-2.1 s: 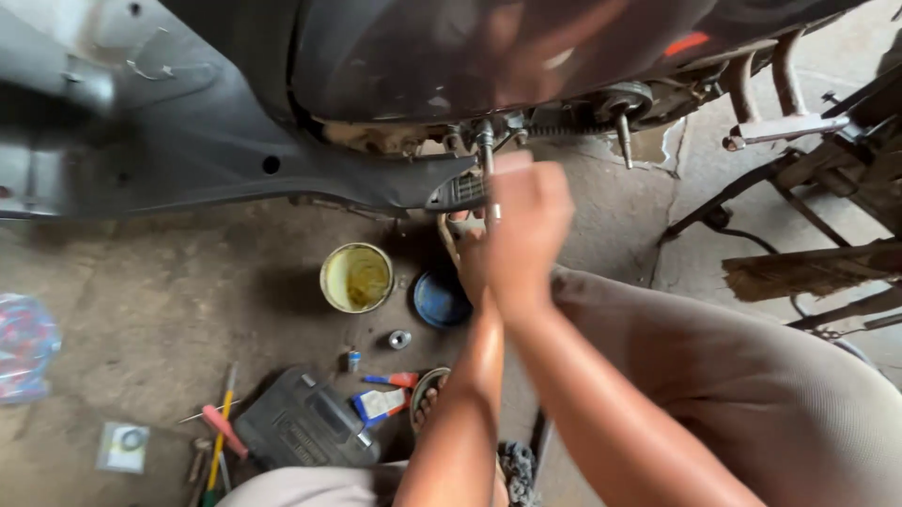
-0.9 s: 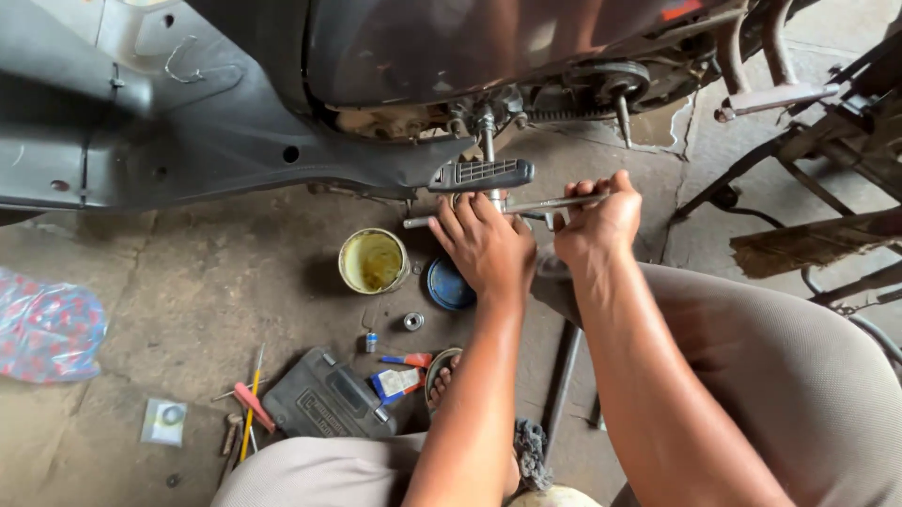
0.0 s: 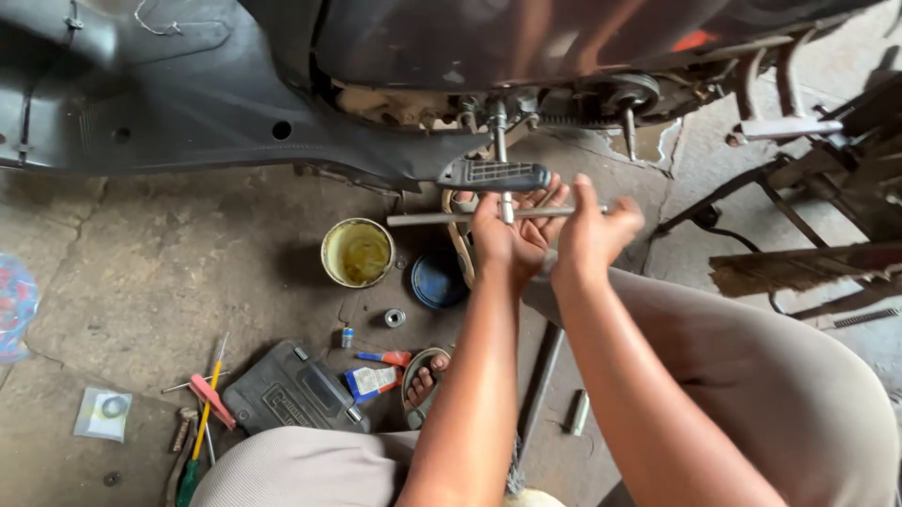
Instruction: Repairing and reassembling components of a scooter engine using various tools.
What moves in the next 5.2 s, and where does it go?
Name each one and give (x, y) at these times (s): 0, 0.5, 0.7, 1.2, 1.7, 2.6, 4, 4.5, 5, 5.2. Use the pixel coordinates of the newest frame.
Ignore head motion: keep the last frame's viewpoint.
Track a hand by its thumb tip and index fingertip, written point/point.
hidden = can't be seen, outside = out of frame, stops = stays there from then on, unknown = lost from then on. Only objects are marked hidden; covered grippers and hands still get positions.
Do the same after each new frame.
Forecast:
metal T-handle socket wrench: (506, 213) (520, 202) (516, 205) (488, 218) (477, 220) (518, 210) (484, 389) (492, 391) (496, 379) (496, 379)
left hand: (489, 176)/(486, 176) (474, 212)/(443, 195) (502, 198)/(466, 207) (527, 180)/(543, 196) (509, 203)/(521, 201) (536, 218)/(526, 204) (477, 373)/(483, 383) (469, 384)/(457, 413) (454, 371)/(459, 405) (454, 368)/(459, 403)
right hand: (571, 179)/(566, 188) (593, 183)/(587, 185) (576, 174)/(580, 175) (581, 196)/(546, 203) (570, 203)/(564, 180) (529, 215)/(544, 205) (516, 205)/(506, 209) (484, 154)/(475, 167) (479, 162)/(488, 170) (493, 174)/(498, 179)

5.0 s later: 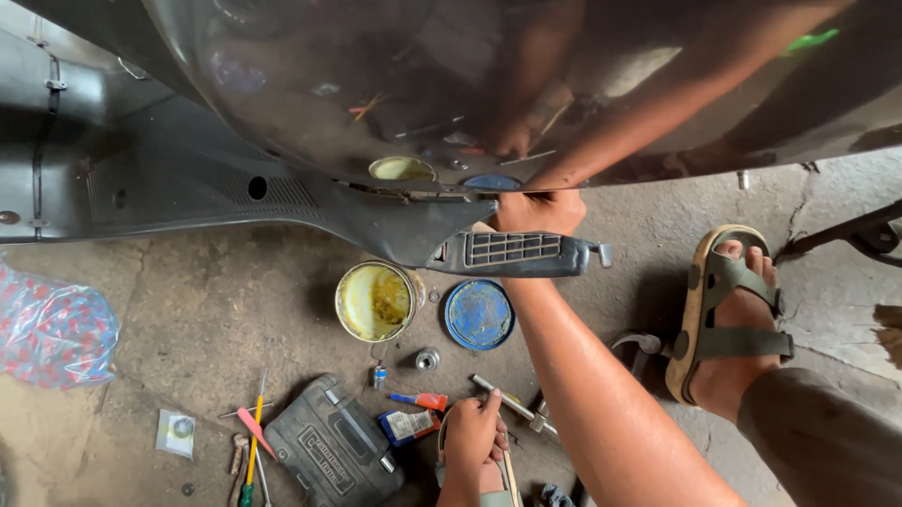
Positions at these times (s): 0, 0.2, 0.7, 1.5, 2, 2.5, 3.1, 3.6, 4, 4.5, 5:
small steel nut: hidden hidden (758, 203) outside (499, 377) (461, 323) stops
dark grey rag: (552, 496) (552, 496) (552, 496) (552, 496) (552, 496) hidden hidden (481, 347) (457, 329) (526, 157) (523, 163)
left hand: (496, 389)/(499, 428) (496, 386)/(499, 427) (499, 379)/(498, 416) outside outside outside/(456, 488) outside outside/(426, 506) (380, 391)/(446, 360) outside/(472, 422) outside/(467, 431)
right hand: (507, 162)/(523, 171) (525, 183)/(535, 187) (739, 234)/(734, 193) outside (482, 341)/(486, 322) (494, 363)/(503, 351) (487, 467)/(478, 440) outside (477, 380)/(467, 362) (495, 182)/(526, 163) (497, 189)/(518, 196)

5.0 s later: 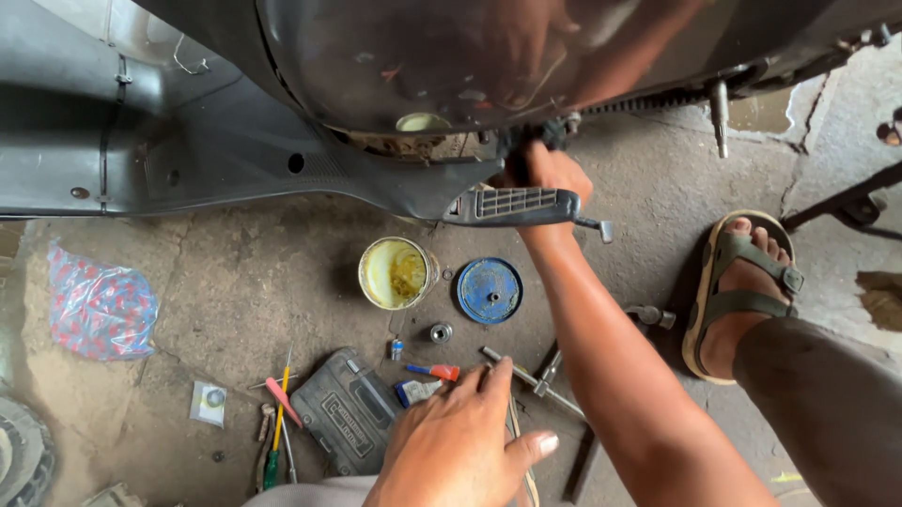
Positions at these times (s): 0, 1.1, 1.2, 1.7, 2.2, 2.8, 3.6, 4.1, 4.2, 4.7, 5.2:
dark grey rag: (533, 141) (527, 125) (523, 122) (510, 157) (507, 120) (499, 120) (486, 127) (456, 120) (459, 121) (467, 116) (556, 308)
left hand: (543, 442)/(493, 358) (552, 455)/(506, 364) (552, 451)/(507, 361) (551, 449)/(509, 365) (549, 451)/(510, 365) (558, 453)/(531, 365) (545, 413)/(543, 382) (535, 425)/(537, 374) (532, 426)/(533, 373) (557, 462)/(517, 355) (547, 441)/(510, 351)
right hand: (511, 154)/(530, 158) (514, 109)/(532, 105) (511, 108)/(536, 105) (505, 167)/(508, 149) (507, 108)/(512, 123) (499, 106)/(508, 108) (494, 135)/(517, 115) (494, 113)/(500, 76) (495, 120)/(500, 82) (498, 132)/(505, 120) (559, 279)/(574, 267)

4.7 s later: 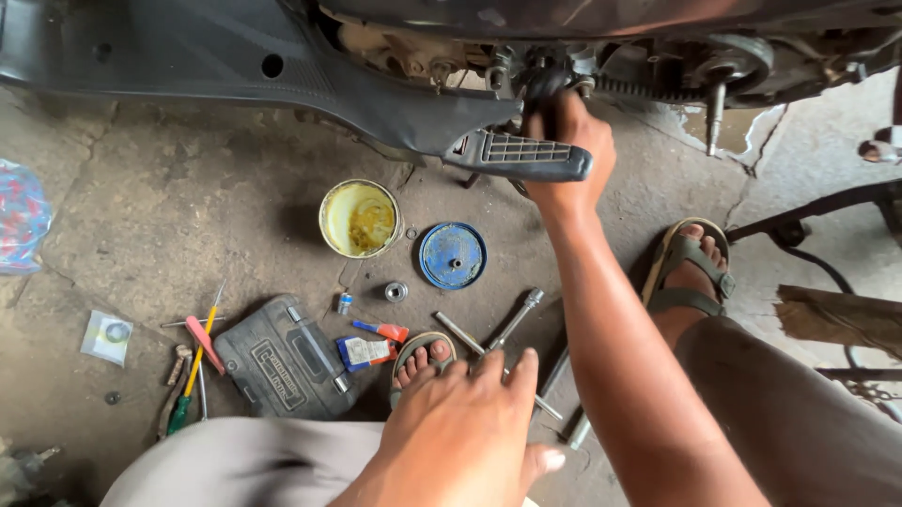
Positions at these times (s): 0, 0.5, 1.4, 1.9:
dark grey rag: (547, 82) (542, 311) (565, 311) hidden
left hand: (548, 465)/(518, 350) (552, 443)/(520, 344) (554, 87)/(554, 62) (559, 117)/(549, 101)
right hand: (538, 115)/(547, 105) (540, 281)/(555, 273) (559, 116)/(587, 96) (531, 124)/(584, 86)

